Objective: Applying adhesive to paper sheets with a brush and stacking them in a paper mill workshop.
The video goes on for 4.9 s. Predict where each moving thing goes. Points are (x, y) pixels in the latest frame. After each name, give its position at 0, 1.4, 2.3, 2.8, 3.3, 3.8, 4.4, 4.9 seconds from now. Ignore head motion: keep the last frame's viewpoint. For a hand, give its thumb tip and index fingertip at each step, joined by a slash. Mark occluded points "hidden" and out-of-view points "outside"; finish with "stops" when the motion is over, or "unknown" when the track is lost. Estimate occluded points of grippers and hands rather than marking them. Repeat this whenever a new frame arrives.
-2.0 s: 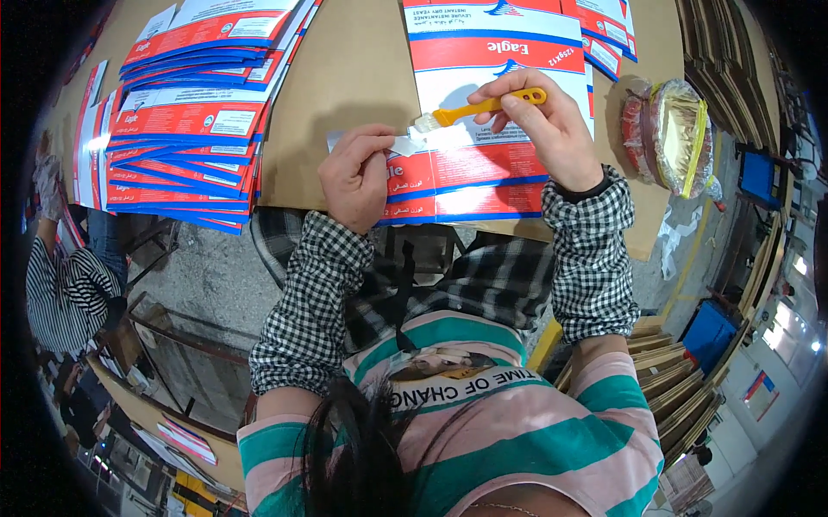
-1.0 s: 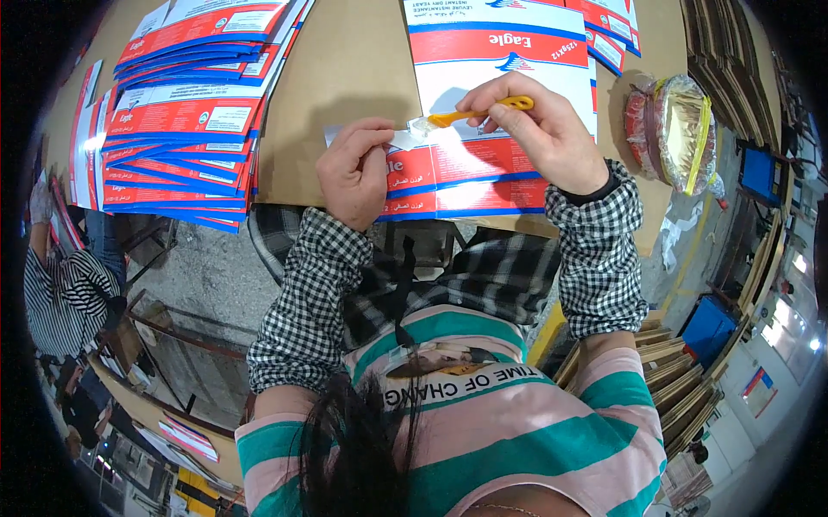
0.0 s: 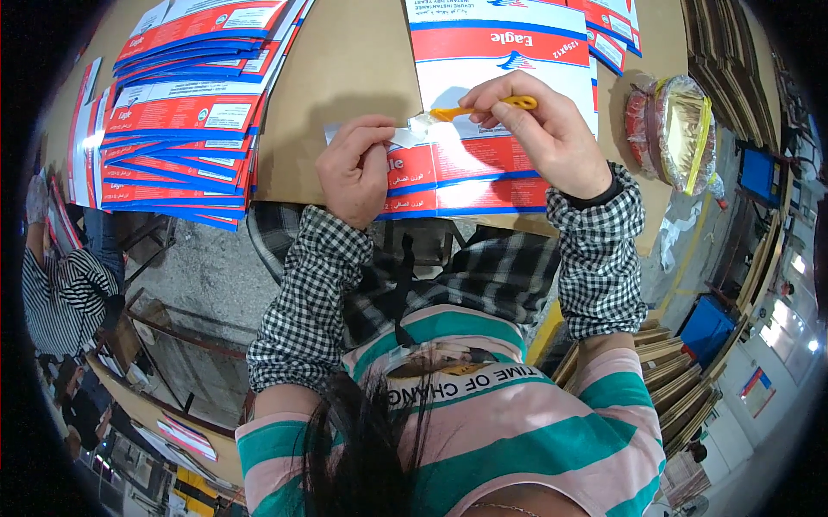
yellow glue brush: (471, 111) (472, 98) (470, 100) (532, 82) (489, 106) (487, 103) stops
right hand: (497, 108)/(480, 108) (489, 68)/(482, 79) (481, 76)/(477, 84) (571, 63)/(553, 67) (509, 85)/(495, 91) (502, 83)/(490, 88) stops

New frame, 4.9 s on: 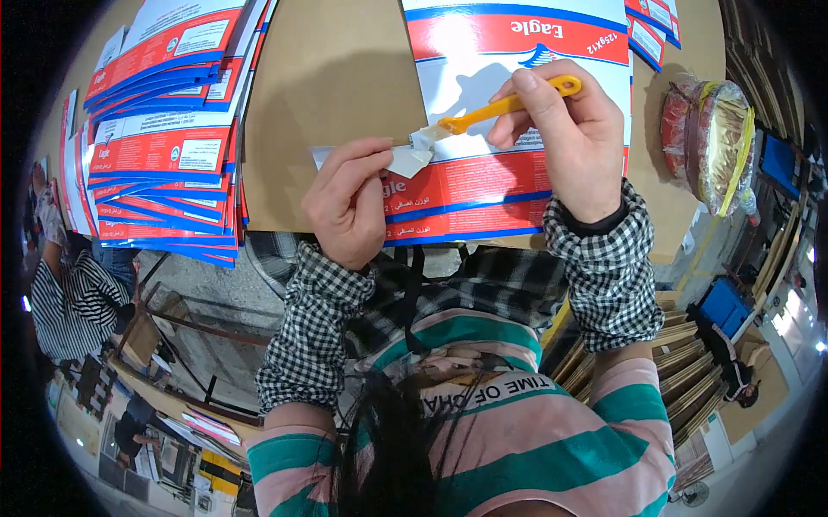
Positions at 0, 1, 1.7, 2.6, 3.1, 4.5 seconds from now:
yellow glue brush: (499, 107) (489, 113) (683, 137) (717, 153) (498, 113) (565, 119)
red, white and blue Eagle carton sheet: (514, 101) (510, 109) (538, 119) (561, 117) (517, 109) (536, 114)
left hand: (370, 168)/(384, 155) (369, 167)/(385, 155) (379, 152)/(393, 143) (348, 153)/(361, 143) (371, 156)/(383, 148) (382, 132)/(384, 121)
right hand: (519, 84)/(505, 89) (498, 98)/(491, 102) (744, 171)/(724, 145) (769, 184)/(752, 171) (539, 85)/(520, 90) (624, 109)/(600, 111)

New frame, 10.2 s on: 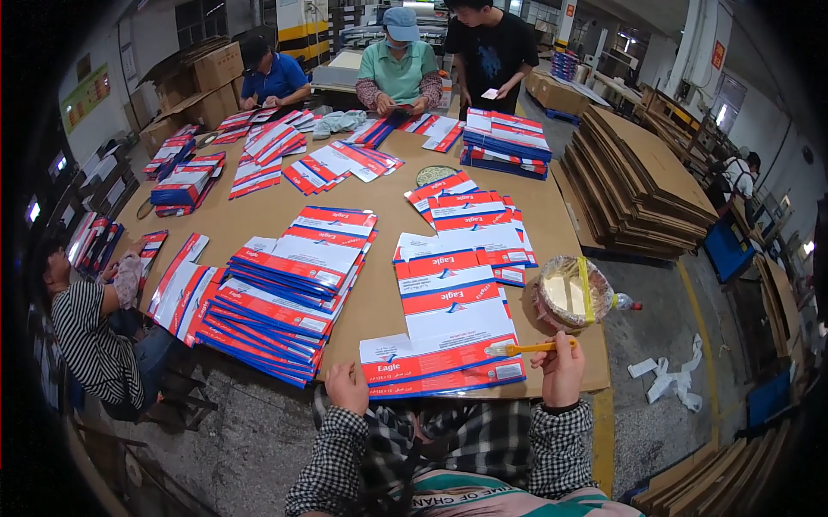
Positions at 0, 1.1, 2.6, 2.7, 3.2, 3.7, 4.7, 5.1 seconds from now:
yellow glue brush: (532, 348) (528, 336) (520, 311) (522, 311) (512, 308) (512, 313) (507, 313) (468, 320)
left hand: (358, 370)/(352, 365) (302, 259)/(274, 249) (284, 261)/(264, 252) (288, 254)/(270, 247) (285, 263)/(269, 256) (284, 266)/(271, 258) (274, 257)/(255, 250) (391, 363)/(390, 326)
right hand: (564, 334)/(554, 339) (569, 318)/(558, 326) (552, 293)/(542, 299) (558, 290)/(545, 298) (545, 287)/(534, 295) (542, 298)/(532, 304) (539, 295)/(532, 297) (494, 295)/(488, 305)

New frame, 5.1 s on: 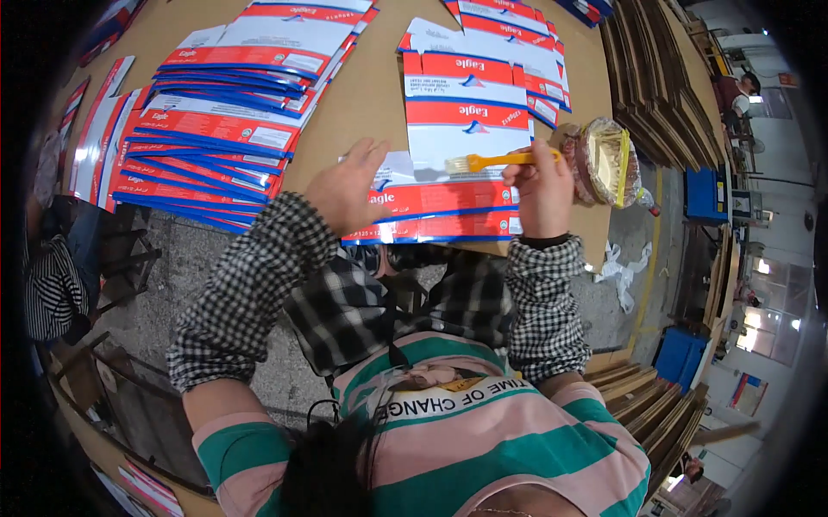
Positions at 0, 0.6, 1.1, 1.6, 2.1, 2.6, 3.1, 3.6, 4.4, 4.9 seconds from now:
yellow glue brush: (502, 160) (490, 166) (470, 165) (465, 155) (513, 176) (567, 198) (578, 179) (557, 137) stops
left hand: (381, 197)/(385, 145) (380, 178)/(378, 161) (388, 163)/(382, 157) (386, 167)/(379, 160) (383, 162)/(380, 151) (382, 180)/(367, 145) (196, 69)/(193, 53) (211, 65)/(217, 50) (211, 76)/(213, 60) (214, 81)/(213, 61)
right hand: (548, 144)/(532, 150) (532, 154)/(516, 157) (512, 151)/(498, 157) (505, 144)/(489, 149) (551, 173)/(536, 171) (602, 206)/(592, 198) (622, 196)/(612, 182) (608, 151)/(597, 138) (594, 150)/(586, 137) (594, 153)/(586, 140)

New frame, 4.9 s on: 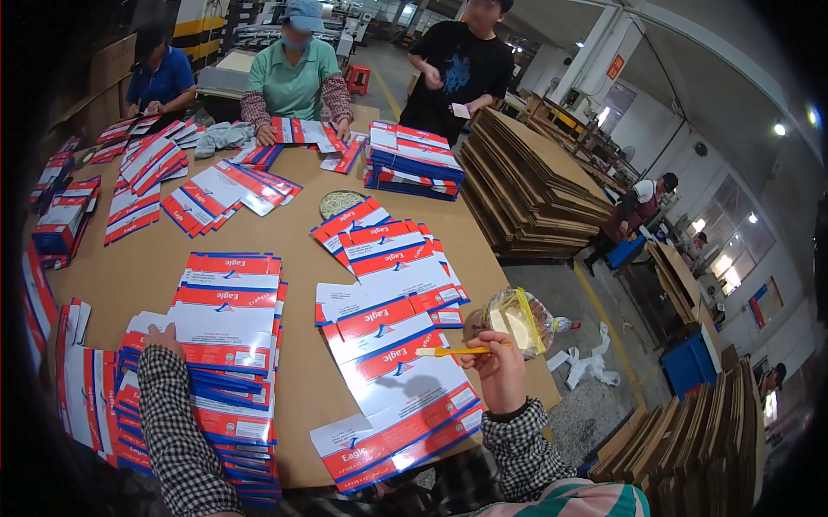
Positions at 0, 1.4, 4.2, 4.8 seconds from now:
yellow glue brush: (463, 350) (557, 328) hidden (531, 341)
left hand: (174, 358)/(166, 336) (281, 460)/(269, 446) (116, 325)/(123, 331) (127, 331)/(132, 339)
right hand: (494, 342)/(484, 336) (575, 336)/(571, 328) unknown

